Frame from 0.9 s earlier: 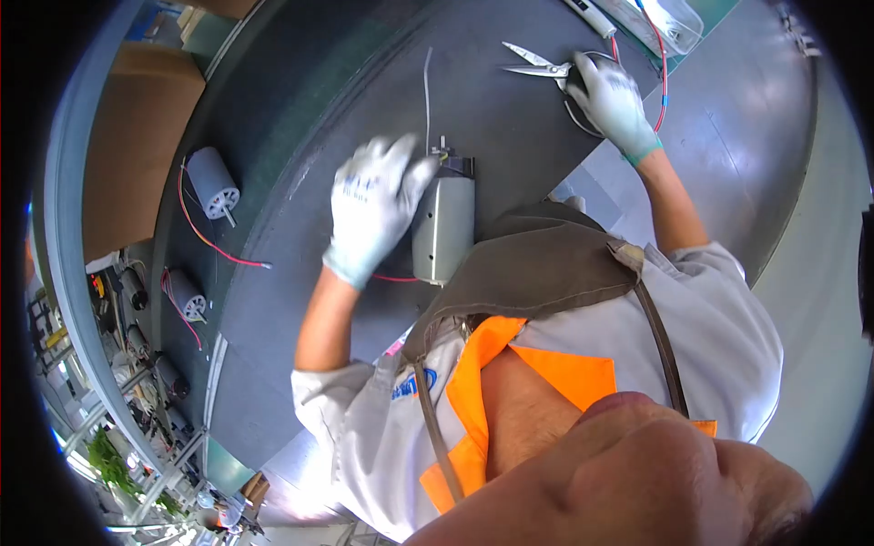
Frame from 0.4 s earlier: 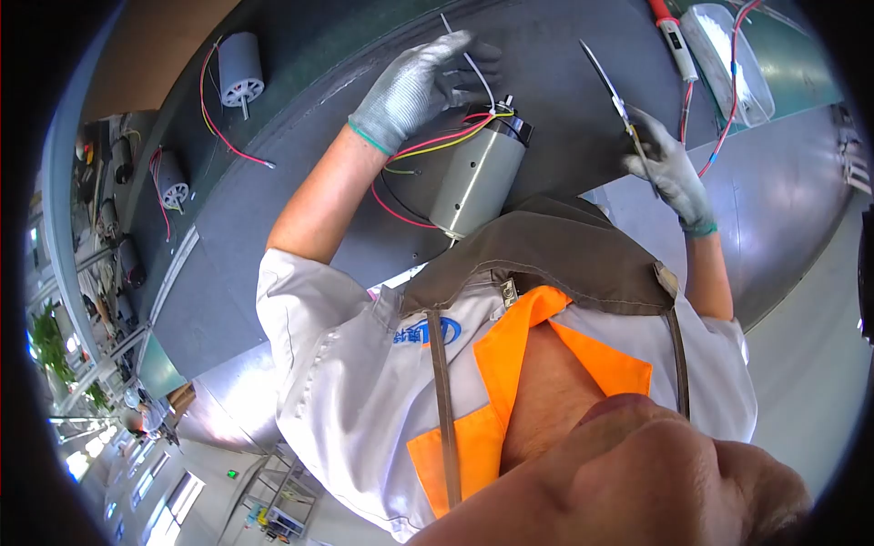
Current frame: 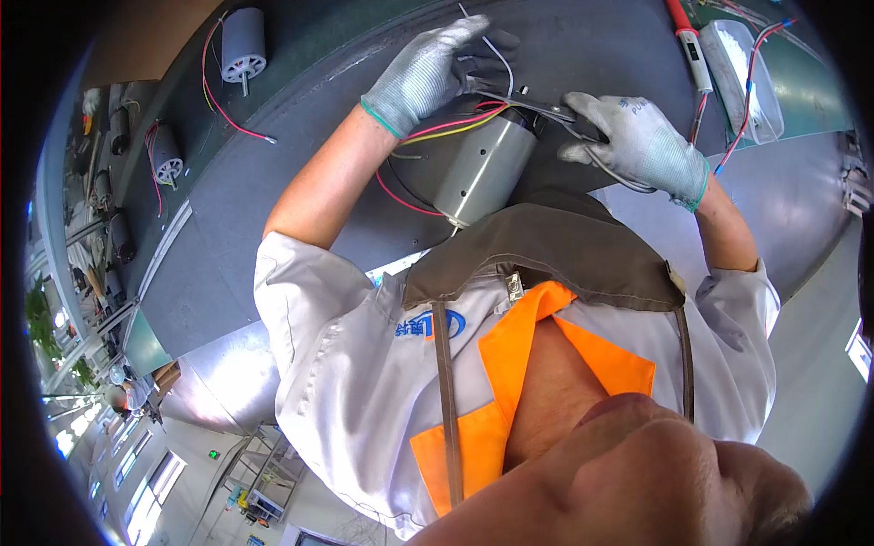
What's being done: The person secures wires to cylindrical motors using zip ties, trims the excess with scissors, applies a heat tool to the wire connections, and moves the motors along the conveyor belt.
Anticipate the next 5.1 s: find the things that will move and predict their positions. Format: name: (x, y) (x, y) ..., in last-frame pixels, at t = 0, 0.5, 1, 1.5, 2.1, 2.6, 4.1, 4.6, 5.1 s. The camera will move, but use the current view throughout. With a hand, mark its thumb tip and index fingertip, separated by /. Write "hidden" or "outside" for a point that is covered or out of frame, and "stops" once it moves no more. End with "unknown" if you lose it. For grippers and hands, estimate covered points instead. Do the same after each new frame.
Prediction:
metal scissors with yellow grip: (565, 121) (662, 105) stops
grey cylindrical motor with wires: (488, 167) (488, 167) (488, 167) outside outside outside outside outside outside
red and white probe tool: (687, 38) (687, 38) (687, 38) (687, 38) (687, 38) (687, 38) outside (638, 3) (717, 19)
blue cable with black connector: hidden hidden outside (621, 33) (600, 65) (607, 62) (577, 51) (586, 45) (666, 39)
left hand: (476, 21)/(505, 38) (421, 183)/(389, 118) outside (504, 43)/(528, 47) (508, 14)/(525, 19) (524, 15)/(541, 18) (502, 13)/(527, 14) (519, 11)/(537, 11) (405, 37)/(394, 36)
right hand: (567, 152)/(574, 105) (559, 142)/(558, 148) outside (570, 52)/(562, 50) (578, 69)/(559, 33) (588, 62)/(574, 27) (605, 6)/outside (664, 33)/(666, 15) (704, 61)/(677, 41)

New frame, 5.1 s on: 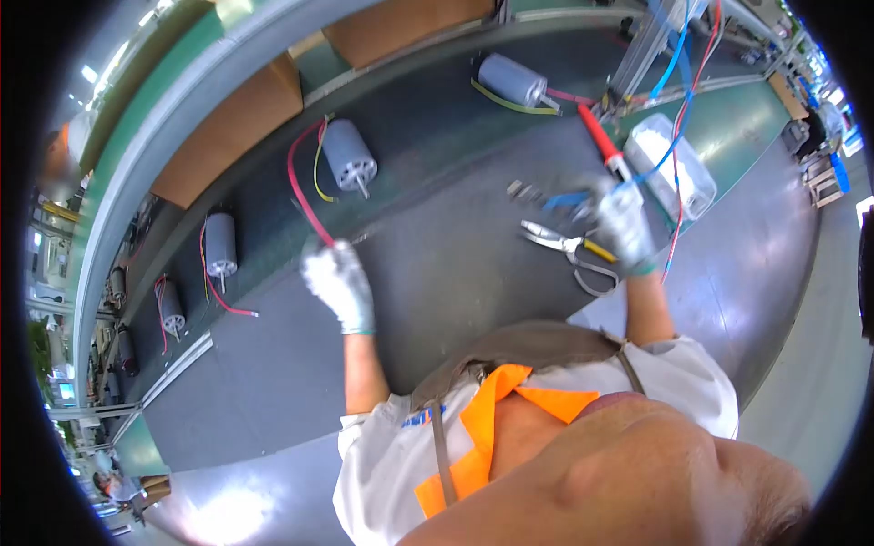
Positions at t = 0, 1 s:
blue cable with black connector: (553, 199) (591, 134)
grey cylindrical motor with wires: (512, 79) (482, 92)
left hand: (349, 250)/(340, 250) (520, 183)/(518, 164)
right hand: (585, 208)/(563, 196) (499, 115)/(506, 82)

